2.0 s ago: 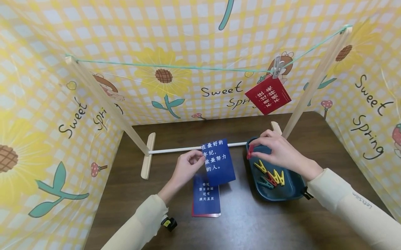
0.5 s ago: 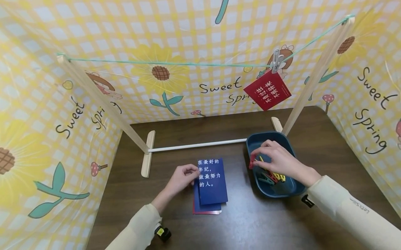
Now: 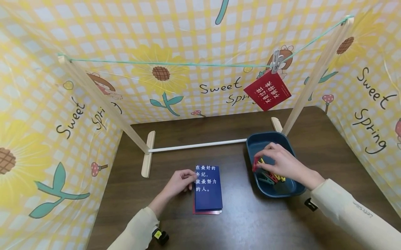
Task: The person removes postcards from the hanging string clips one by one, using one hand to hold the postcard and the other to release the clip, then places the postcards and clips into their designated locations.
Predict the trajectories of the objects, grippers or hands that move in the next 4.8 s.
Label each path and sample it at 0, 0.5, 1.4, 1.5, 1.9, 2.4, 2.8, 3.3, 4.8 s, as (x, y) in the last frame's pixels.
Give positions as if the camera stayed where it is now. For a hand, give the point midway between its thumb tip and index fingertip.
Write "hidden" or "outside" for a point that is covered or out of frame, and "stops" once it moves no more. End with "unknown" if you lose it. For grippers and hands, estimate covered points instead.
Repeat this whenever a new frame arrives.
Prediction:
red clothespin: (256, 165) (260, 161) (265, 157) (265, 157) (267, 156) (270, 154) (269, 154) (269, 157) (270, 161)
left hand: (191, 177) (191, 179) (188, 182) (188, 182) (187, 181) (188, 182) (188, 184) stops
right hand: (250, 162) (255, 158) (261, 155) (261, 155) (260, 154) stops

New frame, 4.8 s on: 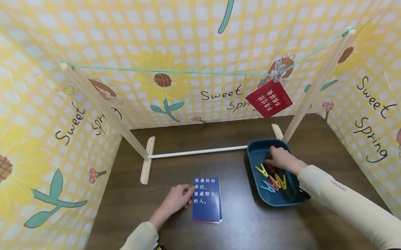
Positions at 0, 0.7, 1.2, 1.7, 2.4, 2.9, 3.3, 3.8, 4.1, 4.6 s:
left hand: (188, 192) (186, 188) (191, 183) (200, 174) (213, 153) (220, 146) (229, 138) (236, 125) (238, 118) (243, 107)
right hand: (259, 158) (258, 163) (256, 163) (259, 153) (262, 141) (268, 132) (273, 123) (283, 98) (287, 81) (274, 66)

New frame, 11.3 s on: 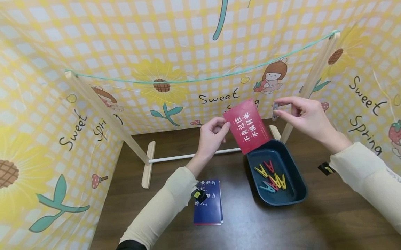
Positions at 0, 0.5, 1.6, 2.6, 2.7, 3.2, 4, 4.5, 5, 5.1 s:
red postcard with white text: (247, 127) (246, 131) (239, 141) (230, 153) (229, 154) (227, 162) (222, 170) (217, 177) (212, 184) (211, 187)
gray clothespin: (275, 112) (275, 117) (273, 129) (274, 138) (274, 139) (275, 148) (275, 156) (276, 158) stops
left hand: (223, 124) (221, 127) (216, 135) (207, 146) (207, 147) (206, 153) (201, 161) (197, 165) (193, 173) (193, 175)
right hand: (269, 110) (267, 116) (266, 127) (266, 136) (267, 137) (267, 146) (267, 153) (268, 154) stops

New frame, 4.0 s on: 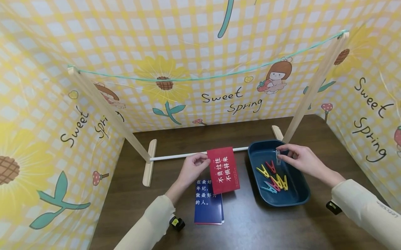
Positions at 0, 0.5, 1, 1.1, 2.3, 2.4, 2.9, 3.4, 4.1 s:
red postcard with white text: (224, 170) (219, 176) (213, 184) (212, 187) (208, 200) stops
gray clothespin: (278, 157) (279, 158) (280, 160) (280, 161) (280, 167) (279, 167) (280, 165) (279, 165) (279, 168)
left hand: (203, 160) (199, 164) (195, 172) (194, 174) (190, 187) stops

